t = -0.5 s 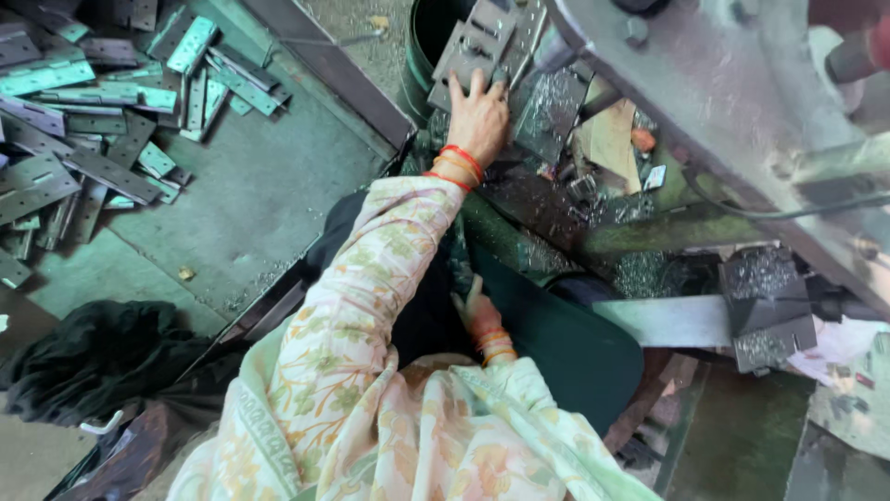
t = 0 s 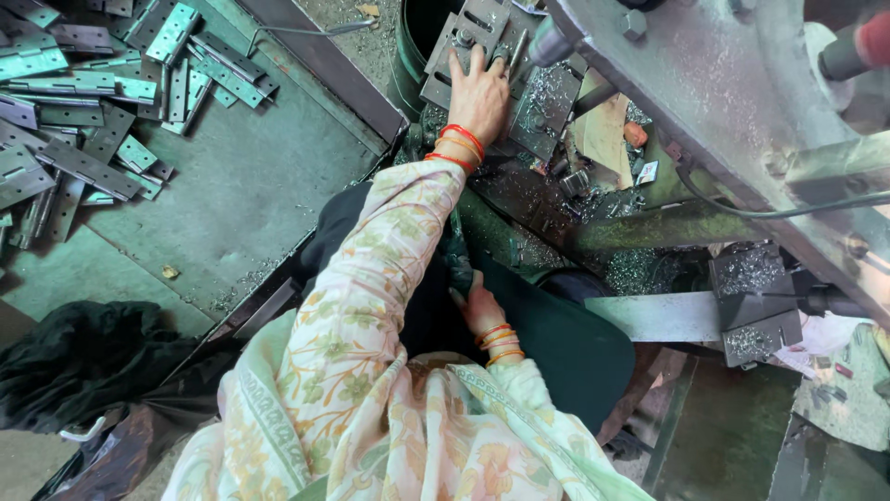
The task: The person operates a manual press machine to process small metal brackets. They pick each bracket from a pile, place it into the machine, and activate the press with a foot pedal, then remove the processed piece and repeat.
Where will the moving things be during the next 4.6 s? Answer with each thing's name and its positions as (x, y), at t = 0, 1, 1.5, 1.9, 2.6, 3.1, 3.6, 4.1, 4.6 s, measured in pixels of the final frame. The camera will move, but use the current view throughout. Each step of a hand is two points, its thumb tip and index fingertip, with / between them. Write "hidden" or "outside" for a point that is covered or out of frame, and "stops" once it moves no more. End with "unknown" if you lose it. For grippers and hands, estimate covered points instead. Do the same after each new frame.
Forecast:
small metal hinge: (513, 58) (513, 53) (514, 41) (518, 42) (497, 109) (507, 137) (542, 134) (500, 97) (505, 92)
dark machine lever handle: (459, 262) (453, 264) (448, 264) (456, 265) (492, 261) (506, 259) (506, 259) (506, 259) (475, 258)
left hand: (496, 90)/(492, 83) (501, 96)/(498, 85) (500, 80)/(500, 70) (500, 80)/(498, 71) (486, 150)/(486, 126) (498, 146)/(504, 125) (501, 121)/(499, 88) (496, 128)/(493, 109) (498, 127)/(494, 112)
right hand: (454, 287)/(475, 273) (447, 287)/(471, 277) (444, 291)/(471, 274) (450, 286)/(474, 271) (472, 276)/(491, 272) (506, 250)/(521, 239) (558, 163)/(571, 157) (504, 168)/(510, 147) (471, 292)/(495, 265)

